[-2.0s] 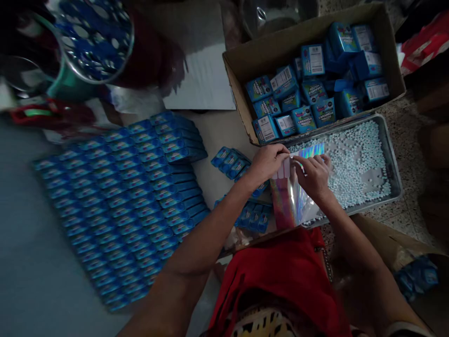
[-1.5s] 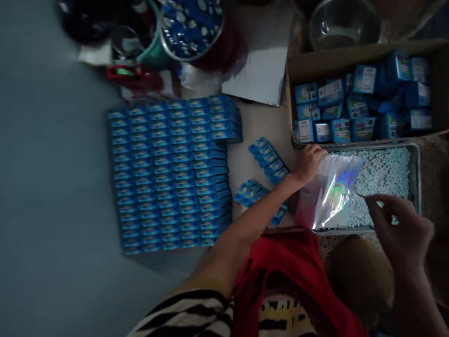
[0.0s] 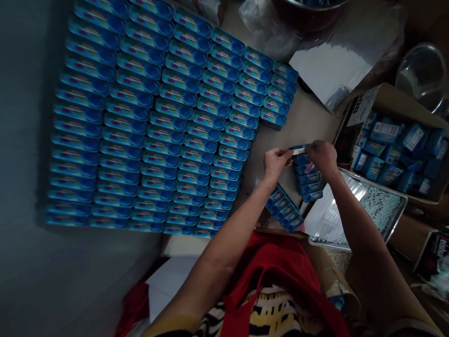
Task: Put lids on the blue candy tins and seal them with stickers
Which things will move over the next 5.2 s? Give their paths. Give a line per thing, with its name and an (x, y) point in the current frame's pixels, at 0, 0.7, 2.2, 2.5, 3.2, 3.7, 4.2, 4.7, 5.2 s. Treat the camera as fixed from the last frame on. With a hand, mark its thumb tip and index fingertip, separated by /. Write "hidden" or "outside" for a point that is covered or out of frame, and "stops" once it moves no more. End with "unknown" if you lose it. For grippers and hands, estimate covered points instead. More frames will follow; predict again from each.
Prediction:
left hand: (296, 150)/(290, 153) (296, 150)/(287, 153) (297, 161)/(291, 165) (292, 161)/(287, 162) (344, 188)/(349, 184) (344, 187)/(343, 188) (341, 190)/(339, 191) (338, 189)/(336, 189) (353, 205)/(346, 207)

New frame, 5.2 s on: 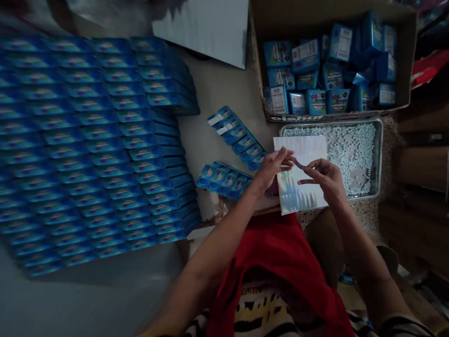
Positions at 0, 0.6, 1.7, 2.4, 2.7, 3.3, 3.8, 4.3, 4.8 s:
silver seal sticker: (297, 164) (232, 146) (228, 137) stops
left hand: (286, 145)/(294, 154) (224, 148)/(227, 154) unknown
right hand: (303, 168)/(308, 170) (238, 137)/(245, 142) unknown

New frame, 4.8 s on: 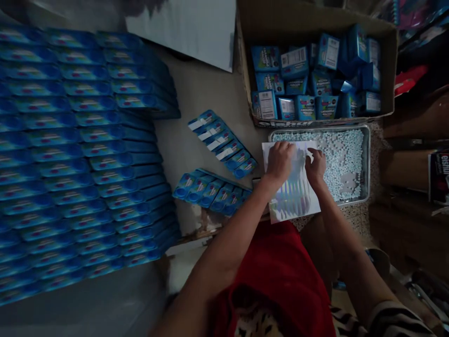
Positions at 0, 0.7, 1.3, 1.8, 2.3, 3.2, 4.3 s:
silver seal sticker: hidden hidden (303, 161) (271, 165) (227, 163) hidden (232, 162)
left hand: (289, 155)/(294, 152) (291, 147)/(291, 148) (292, 144)/(295, 149) (263, 164)/(262, 168) (218, 167)/(219, 170) (220, 169)/(214, 162) (298, 147)/(299, 151)
right hand: (309, 158)/(307, 150) (300, 163)/(296, 154) (306, 163)/(311, 168) (273, 161)/(280, 164) (239, 153)/(242, 157) unknown

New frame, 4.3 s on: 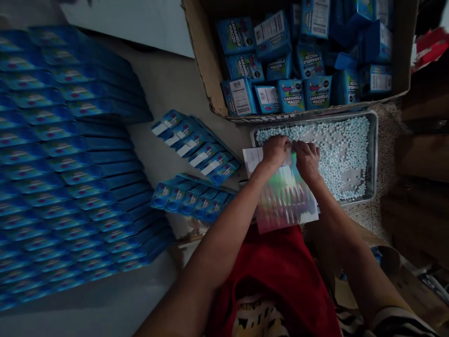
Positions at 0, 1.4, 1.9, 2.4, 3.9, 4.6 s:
silver seal sticker: hidden (280, 163) (221, 181) (214, 179) stops
left hand: (288, 144)/(290, 148) (265, 150)/(280, 155) (213, 185)/(215, 188) (202, 186)/(207, 189) (279, 146)/(281, 145) (278, 143)/(282, 145)
right hand: (297, 153)/(291, 143) (283, 171)/(290, 176) (229, 174)/(238, 177) (223, 169)/(227, 174) (302, 146)/(301, 146) (299, 143)/(297, 143)

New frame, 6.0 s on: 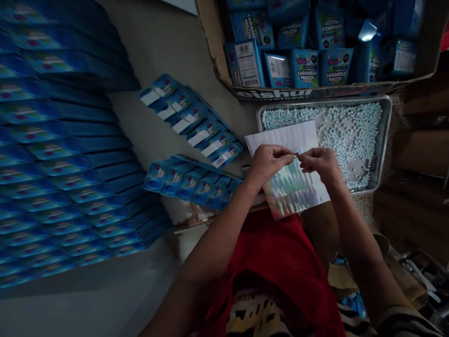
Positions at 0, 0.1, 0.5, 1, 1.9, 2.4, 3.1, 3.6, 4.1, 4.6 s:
silver seal sticker: (296, 155) (293, 154) (279, 156) (276, 159) (272, 160) (267, 160) (262, 163) stops
left hand: (294, 156)/(294, 156) (288, 156)/(288, 156) (275, 156)/(278, 156) (273, 160)/(276, 158) (270, 162)/(272, 163) (264, 158)/(262, 161) (261, 159)/(260, 161) (259, 158)/(256, 163) stops
right hand: (299, 156)/(301, 160) (298, 154)/(299, 156) (279, 156)/(278, 156) (278, 157)/(275, 156) (276, 160)/(274, 159) (271, 158)/(271, 157) (266, 160)/(262, 160) (267, 160)/(265, 161) (263, 161)/(260, 162) (263, 160)/(260, 162)

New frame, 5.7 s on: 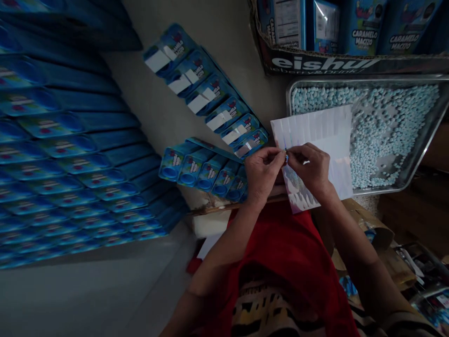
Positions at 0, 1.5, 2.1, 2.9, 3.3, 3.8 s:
silver seal sticker: (287, 155) (285, 165) (279, 168) (204, 207) (173, 211) (153, 176)
left hand: (285, 152)/(285, 154) (281, 167)/(284, 168) (275, 166)/(277, 168) (205, 236)/(208, 197) (151, 225)/(179, 210) (132, 186)/(152, 185)
right hand: (290, 153)/(286, 155) (291, 163)/(285, 162) (282, 164)/(281, 166) (200, 215)/(209, 216) (171, 211)/(188, 208) (149, 161)/(165, 162)

